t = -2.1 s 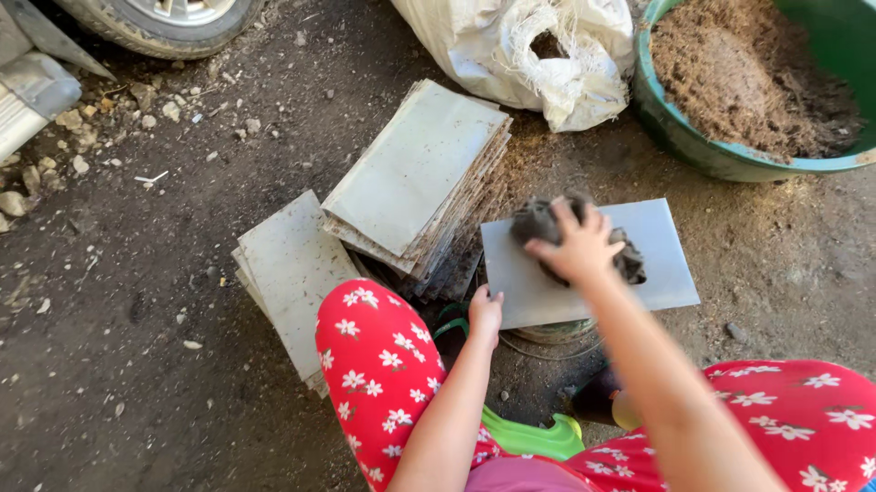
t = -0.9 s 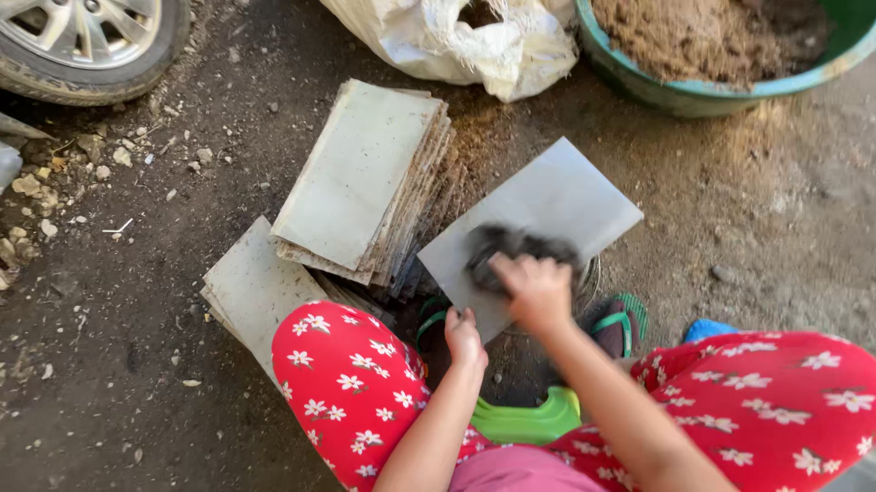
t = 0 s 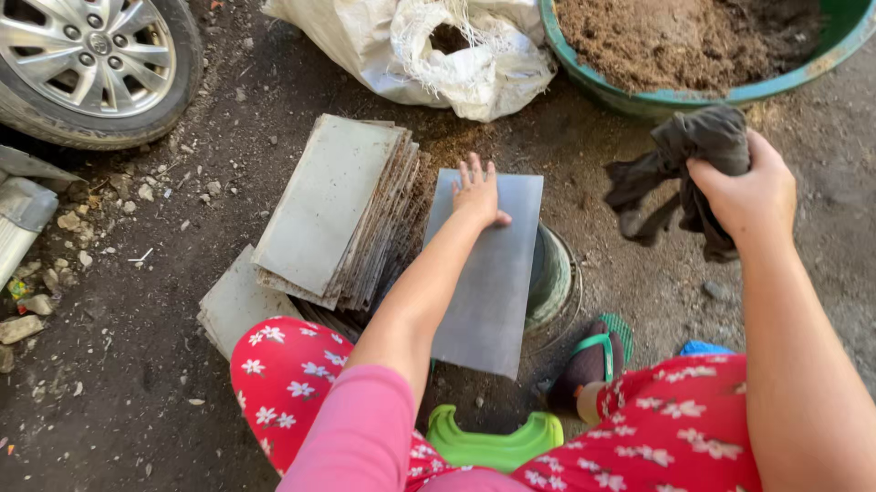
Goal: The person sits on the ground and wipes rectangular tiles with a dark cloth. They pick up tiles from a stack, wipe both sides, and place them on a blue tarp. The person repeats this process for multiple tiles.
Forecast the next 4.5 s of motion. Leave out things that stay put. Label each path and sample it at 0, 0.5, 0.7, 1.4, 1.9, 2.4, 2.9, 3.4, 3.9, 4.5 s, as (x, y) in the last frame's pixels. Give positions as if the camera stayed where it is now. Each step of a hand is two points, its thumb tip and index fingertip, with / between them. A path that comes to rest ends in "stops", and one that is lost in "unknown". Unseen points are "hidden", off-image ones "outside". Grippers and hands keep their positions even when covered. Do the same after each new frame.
dark cloth rag: (677, 171) (693, 165) (641, 162) (584, 130) (484, 246) (700, 177) (609, 181) (526, 266) (602, 154) hidden
thin grey rectangular tile: (482, 273) (490, 267) (504, 262) (515, 271) (506, 246) (482, 246) (384, 141) (431, 213) (389, 223) (568, 150)
left hand: (509, 221)/(495, 163) (445, 216)/(389, 204) (432, 245)/(396, 256) (436, 290)/(426, 306) (429, 280)/(424, 293) (412, 279)/(417, 280) (324, 254)/(307, 246) (393, 278)/(384, 268) (305, 314)/(298, 300) (418, 275)/(416, 255)
right hand: (696, 166)/(721, 141) (700, 165)/(732, 139) (630, 175)/(661, 127) (588, 180)/(604, 150) (459, 303)/(433, 268) (678, 166)/(707, 140) (625, 174)/(645, 148) (533, 265)/(552, 240) (632, 136)/(643, 112) (620, 324)/(632, 265)

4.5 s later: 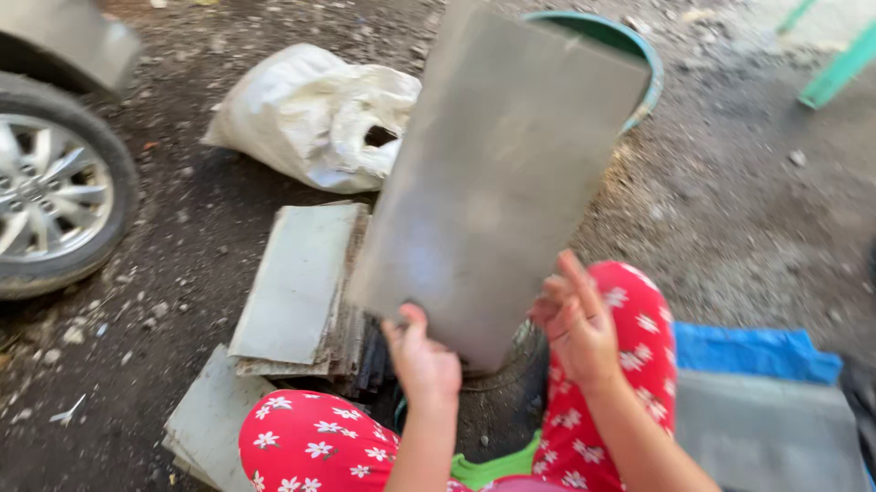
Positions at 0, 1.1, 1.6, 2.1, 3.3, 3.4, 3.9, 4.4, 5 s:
dark cloth rag: hidden (466, 288) (466, 288) (466, 288) (524, 228) (531, 192) (423, 306) (500, 240) (395, 308)
thin grey rectangular tile: (495, 184) (759, 455) (744, 451) hidden hidden hidden hidden hidden hidden
thin grey rectangular tile: (297, 283) (297, 283) (297, 283) (307, 274) (326, 261) (372, 263) (469, 286) (472, 309) (473, 290)
left hand: (406, 306)/(398, 295) (326, 295)/(323, 276) (281, 299)/(269, 288) (248, 327)/(244, 332) (239, 297)/(239, 299) (276, 296)/(278, 299) (378, 341)/(389, 340) (447, 373)/(449, 370) (430, 362)/(423, 355)
right hand: (572, 297)/(565, 255) (717, 468)/(705, 484) (724, 433)/(730, 446) (522, 292)/(493, 241) (525, 216)/(522, 192) (542, 190)/(542, 162) (431, 361)/(403, 336) (518, 258)/(507, 242) (410, 309)/(382, 290)

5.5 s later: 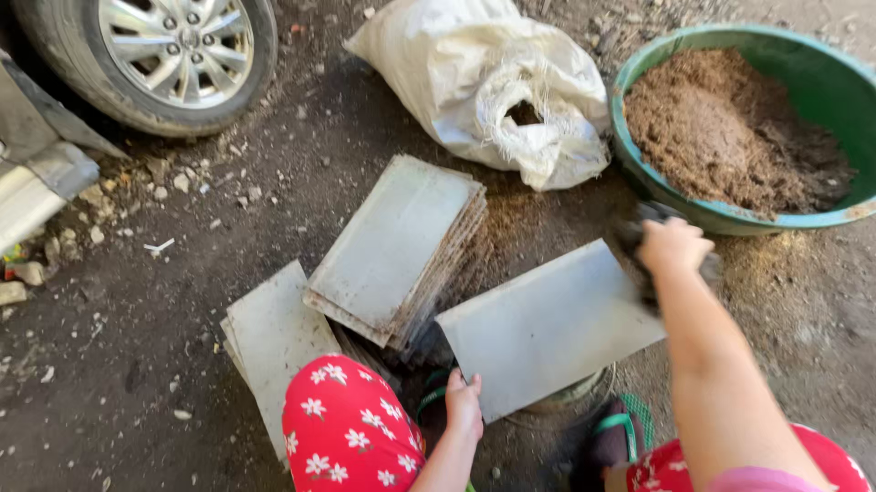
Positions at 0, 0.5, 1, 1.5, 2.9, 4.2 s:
dark cloth rag: (650, 243) (506, 341) (754, 282) (775, 291) (646, 254) (682, 306)
thin grey rectangular tile: (550, 328) (543, 306) (538, 308) (522, 318) (552, 340) (535, 320)
left hand: (479, 373)/(475, 362) (492, 378)/(490, 364) (583, 421)/(582, 428) (562, 240)/(557, 206) (476, 369)/(481, 368) (459, 354)/(462, 350)
right hand: (647, 244)/(649, 234) (532, 369)/(503, 341) (771, 269)/(793, 231) (784, 277)/(812, 233) (648, 276)/(643, 263) (688, 330)/(690, 311)

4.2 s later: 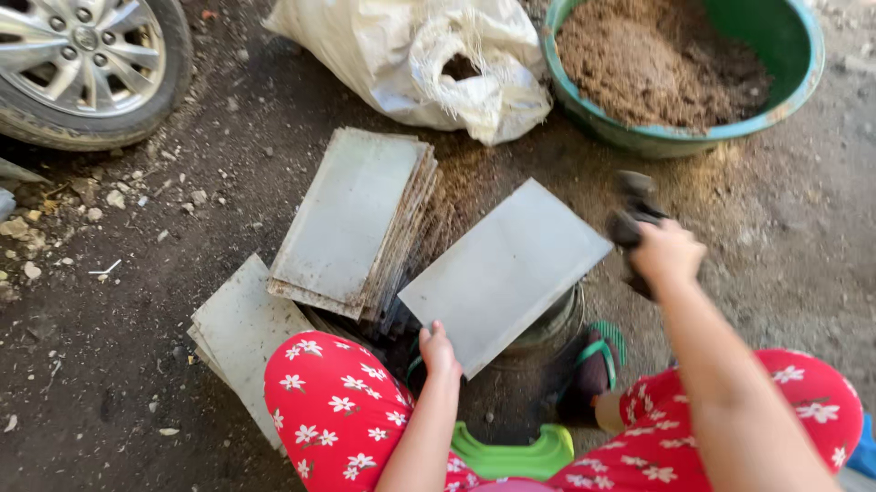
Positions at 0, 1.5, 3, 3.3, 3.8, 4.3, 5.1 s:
dark cloth rag: (632, 230) (576, 234) (675, 103) (541, 242) (552, 280) (581, 256) (577, 280)
thin grey rectangular tile: (504, 273) (501, 231) (506, 187) (503, 188) (534, 201) (510, 183) (485, 199)
left hand: (435, 319)/(439, 314) (415, 291)/(417, 289) (501, 112)/(483, 125) (506, 124)/(483, 140) (542, 162)/(514, 144) (468, 150)/(465, 143) (418, 200)/(399, 194)
right hand: (641, 251)/(640, 234) (583, 210)/(586, 183) (684, 58)/(684, 13) (548, 205)/(550, 174) (551, 245)/(557, 217) (579, 218)/(582, 196) (573, 252)/(573, 226)

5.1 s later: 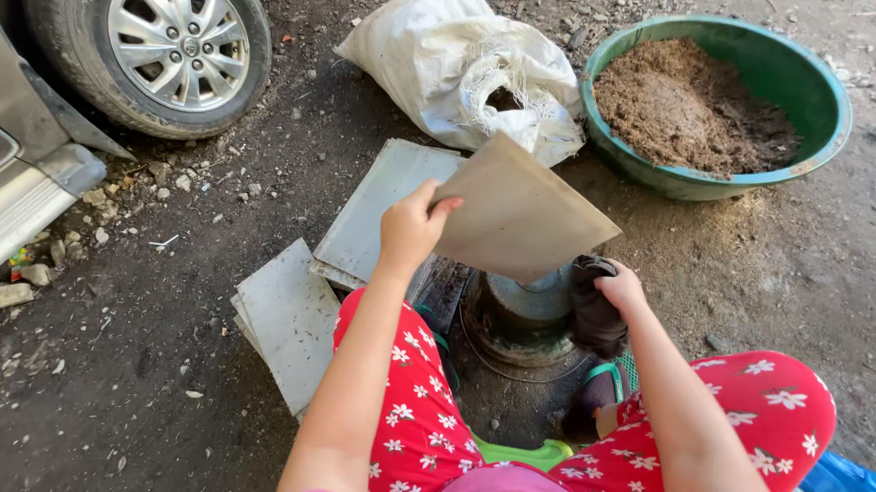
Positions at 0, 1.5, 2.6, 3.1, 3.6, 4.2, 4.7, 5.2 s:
dark cloth rag: (595, 303) (468, 277) (643, 219) (680, 228) (695, 234) (693, 236) (497, 283) (702, 244)
thin grey rectangular tile: (517, 212) (548, 272) (530, 282) (513, 264) (525, 276) (541, 276) (558, 297) (542, 283)
left hand: (460, 199)/(444, 194) (452, 310)/(453, 304) (452, 316)/(451, 316) (501, 324)/(499, 313) (516, 339)/(512, 345) (465, 269)/(444, 232) (460, 319)/(460, 310) (472, 322)/(469, 319)
right hand: (594, 277)/(596, 253) (457, 309)/(442, 279) (633, 220)/(626, 212) (693, 218)/(691, 188) (708, 217)/(710, 191) (709, 212)/(715, 181) (484, 310)/(461, 291) (707, 227)/(712, 208)

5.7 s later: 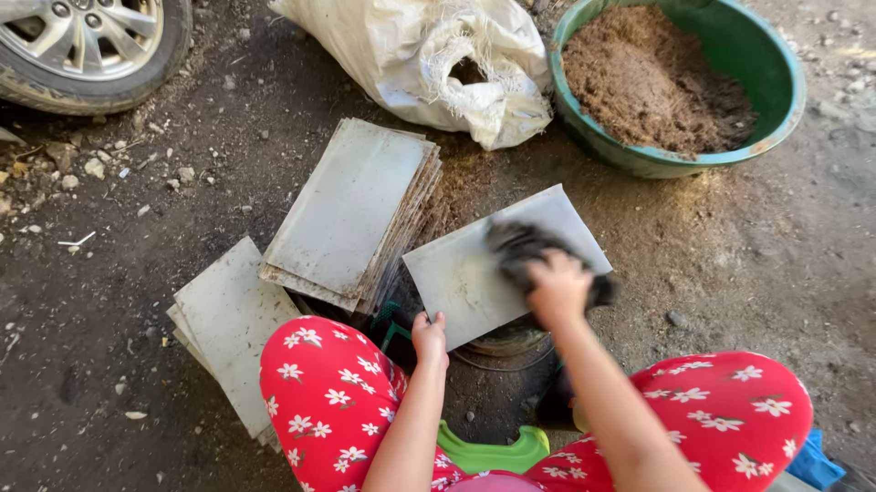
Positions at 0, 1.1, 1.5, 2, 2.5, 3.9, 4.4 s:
dark cloth rag: (537, 260) (635, 230) (436, 233) (533, 229) (505, 211) (498, 234) (638, 243)
thin grey rectangular tile: (504, 268) (498, 262) (522, 262) (496, 271) (492, 265) (526, 280) (502, 270)
left hand: (442, 307)/(441, 305) (437, 270)/(406, 256) (425, 240)/(439, 223) (449, 316)/(441, 310) (448, 320)/(447, 317) (438, 300)/(429, 294) (423, 286)/(426, 292)
right hand: (539, 291)/(530, 268) (644, 199)/(645, 163) (458, 250)/(436, 232) (522, 234)/(527, 203) (502, 249)/(491, 224) (492, 275)/(479, 249) (637, 251)/(648, 223)

